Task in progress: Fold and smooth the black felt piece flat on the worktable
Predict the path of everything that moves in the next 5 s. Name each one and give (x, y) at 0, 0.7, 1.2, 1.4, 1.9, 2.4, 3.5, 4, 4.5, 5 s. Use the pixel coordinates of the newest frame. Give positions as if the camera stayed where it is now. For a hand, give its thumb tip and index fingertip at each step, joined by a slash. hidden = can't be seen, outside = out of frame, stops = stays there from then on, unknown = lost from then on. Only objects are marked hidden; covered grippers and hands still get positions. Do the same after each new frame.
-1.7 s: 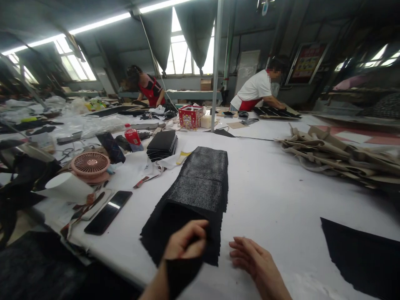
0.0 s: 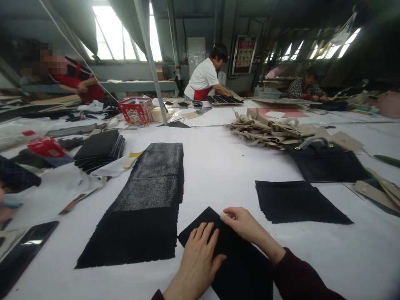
black felt piece: (231, 258) (210, 244) (207, 238) (206, 237) (207, 237) (207, 238) (218, 258) (221, 264) (225, 269) (228, 275)
left hand: (223, 254)/(220, 231) (208, 223)/(214, 208) (208, 222)/(213, 208) (208, 222)/(213, 208) (207, 223)/(212, 208) (207, 222)/(211, 208) (206, 219)/(213, 208) (206, 223)/(215, 211) (209, 225)/(220, 214) (213, 227)/(222, 217)
right hand: (222, 217)/(221, 217) (217, 219)/(213, 211) (215, 220)/(210, 210) (214, 221)/(209, 211) (215, 221)/(209, 212) (215, 221)/(210, 212) (221, 223)/(216, 216) (226, 227)/(219, 219) (230, 232)/(223, 225) (239, 240)/(230, 232)

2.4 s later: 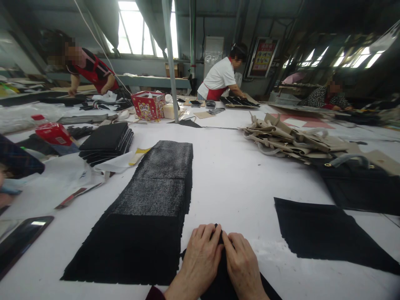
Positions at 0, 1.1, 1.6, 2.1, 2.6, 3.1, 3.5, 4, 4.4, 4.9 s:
black felt piece: (222, 275) (229, 295) (230, 299) outside outside outside outside outside outside outside
left hand: (217, 244)/(223, 227) (216, 240)/(225, 227) (215, 245)/(227, 231) (219, 248)/(233, 237) (224, 252)/(236, 241) (230, 257)/(244, 250) (231, 263)/(249, 256) (238, 271)/(263, 268) (236, 272)/(270, 277) (233, 271)/(271, 278)
right hand: (227, 245)/(221, 232) (235, 248)/(228, 238) (241, 255)/(232, 243) (246, 262)/(236, 251) (257, 276)/(245, 263) (270, 292)/(256, 275) outside/(265, 285) outside/(273, 291) outside/(280, 299) outside

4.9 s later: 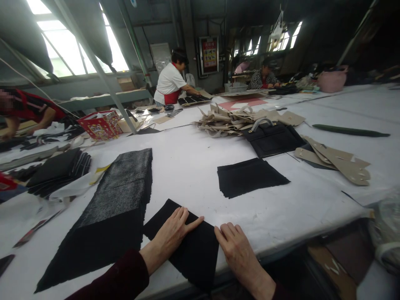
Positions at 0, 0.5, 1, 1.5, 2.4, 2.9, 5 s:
black felt piece: (192, 246) (191, 245) (186, 244) (188, 234) (171, 233) (145, 268) (205, 172)
left hand: (181, 224)/(204, 216) (181, 224)/(204, 217) (183, 226)/(203, 216) (180, 213)/(191, 209) (158, 230)/(166, 229) (136, 251)/(140, 247) (121, 227)/(122, 226)
right hand: (224, 237)/(214, 228) (235, 241)/(222, 234) (211, 238)/(206, 223) (225, 247)/(219, 230) (211, 229)/(203, 231) (204, 256)/(196, 258) unknown

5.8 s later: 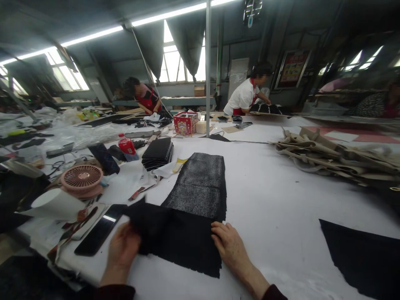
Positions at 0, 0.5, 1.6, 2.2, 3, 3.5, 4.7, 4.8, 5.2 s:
black felt piece: (153, 227) (138, 244) (272, 288) (269, 285) (269, 286) (275, 292) (269, 284) stops
left hand: (131, 219)/(133, 215) (200, 226)/(198, 232) (260, 256)/(271, 242) (260, 254)/(268, 241) (258, 253)/(265, 246) (260, 254)/(265, 254) (257, 252)/(268, 242) stops
right hand: (216, 235)/(210, 234) (236, 230)/(228, 235) (277, 260)/(265, 243) (275, 260)/(263, 243) (274, 258)/(265, 243) (276, 253)/(270, 254) (275, 261)/(264, 249) stops

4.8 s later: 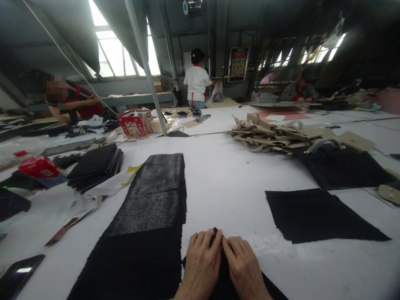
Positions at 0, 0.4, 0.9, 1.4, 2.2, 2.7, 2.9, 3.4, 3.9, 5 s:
black felt piece: (223, 279) (223, 280) (223, 281) (230, 294) outside outside outside outside outside outside
left hand: (215, 247)/(223, 232) (215, 246)/(222, 231) (214, 245)/(218, 229) (215, 248)/(223, 233) (220, 258)/(228, 238) (224, 262)/(236, 244) (228, 263)/(239, 248) (233, 269)/(248, 257) (237, 277)/(258, 266) (245, 287)/(281, 288)
right hand: (229, 250)/(220, 241) (230, 250)/(221, 242) (229, 249)/(221, 242) (237, 252)/(227, 244) (254, 272)/(242, 260) (266, 287)/(252, 272) (271, 292)/(257, 276) outside/(267, 289) outside/(278, 297) outside

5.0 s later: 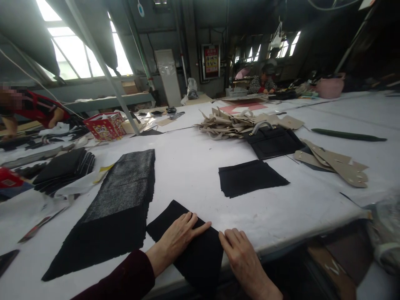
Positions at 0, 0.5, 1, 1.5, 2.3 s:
black felt piece: (196, 250) (195, 251) (196, 250) (190, 245) (219, 226)
left hand: (190, 229)/(211, 222) (190, 231)/(212, 224) (187, 231)/(207, 221) (186, 212)/(185, 208) (197, 210)/(195, 217)
right hand: (229, 245)/(218, 233) (240, 248)/(227, 240) (216, 248)/(214, 230) (226, 246)/(220, 236) (242, 213)/(245, 219)

